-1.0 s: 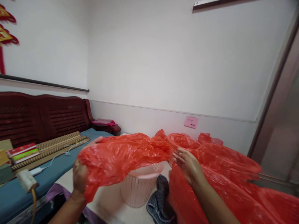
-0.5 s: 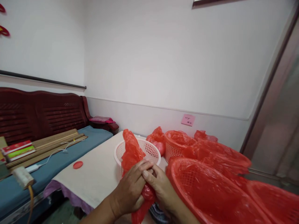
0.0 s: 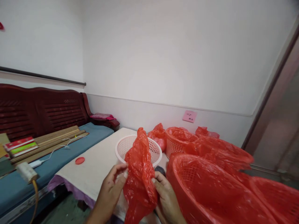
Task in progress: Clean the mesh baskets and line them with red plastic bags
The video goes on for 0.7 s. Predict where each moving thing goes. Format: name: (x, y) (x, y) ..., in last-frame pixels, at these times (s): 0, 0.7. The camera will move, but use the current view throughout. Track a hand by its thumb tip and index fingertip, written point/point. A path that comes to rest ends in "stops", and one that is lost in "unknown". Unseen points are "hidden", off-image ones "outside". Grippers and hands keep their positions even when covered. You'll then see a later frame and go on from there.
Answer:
red plastic bag: (139, 175) (133, 177)
left hand: (128, 172)/(127, 167) (110, 164)/(110, 163)
right hand: (151, 177)/(148, 177) (161, 176)/(161, 179)

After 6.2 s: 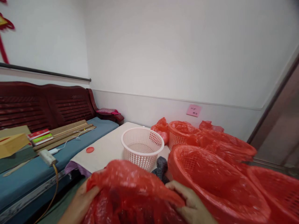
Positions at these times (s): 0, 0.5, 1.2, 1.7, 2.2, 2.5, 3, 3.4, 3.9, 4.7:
red plastic bag: (133, 196) (160, 140) (145, 141) (143, 144) (138, 147) (138, 146) (135, 142) (136, 143) (135, 144) (136, 146)
white mesh basket: (143, 149) (143, 149) (143, 149) (143, 149) (133, 155) (132, 157) (131, 156) (131, 152) (131, 151) (134, 153)
left hand: (108, 184)/(107, 172) (108, 99)/(116, 99) (126, 134)/(125, 133) (124, 142)/(123, 137) (116, 143)/(117, 141) (120, 143)/(121, 144) (112, 139)/(114, 142) (120, 143)/(116, 149) (110, 145)/(112, 145) (112, 151)/(113, 150)

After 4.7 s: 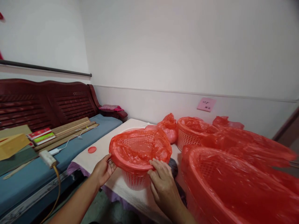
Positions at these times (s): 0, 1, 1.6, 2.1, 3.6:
red plastic bag: (140, 149) (139, 160) (139, 166) (141, 164) (138, 165)
left hand: (112, 155)/(113, 155) (114, 160)/(115, 156) (123, 156)/(124, 152) unknown
right hand: (155, 178)/(148, 172) (168, 160)/(170, 155) (165, 167)/(171, 155) (166, 168)/(169, 154) (166, 162)/(169, 150)

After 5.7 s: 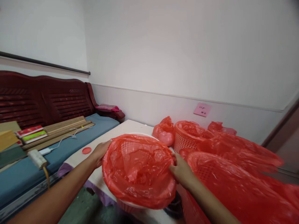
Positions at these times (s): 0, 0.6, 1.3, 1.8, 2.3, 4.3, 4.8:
white mesh basket: (137, 179) (135, 182) (137, 176) (138, 174) stops

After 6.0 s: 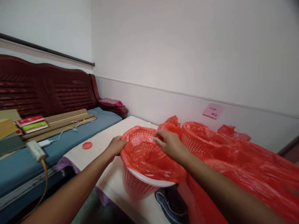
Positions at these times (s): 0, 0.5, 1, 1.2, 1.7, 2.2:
left hand: (128, 144)/(129, 142) (118, 144)/(118, 149) (124, 161)/(124, 162) (122, 158)/(124, 159) (119, 158)/(118, 158) (117, 169)/(117, 169)
right hand: (156, 138)/(155, 139) (161, 183)/(152, 177) (159, 183)/(158, 185) (159, 186)/(156, 189) (153, 191)/(151, 193) (155, 192)/(152, 195)

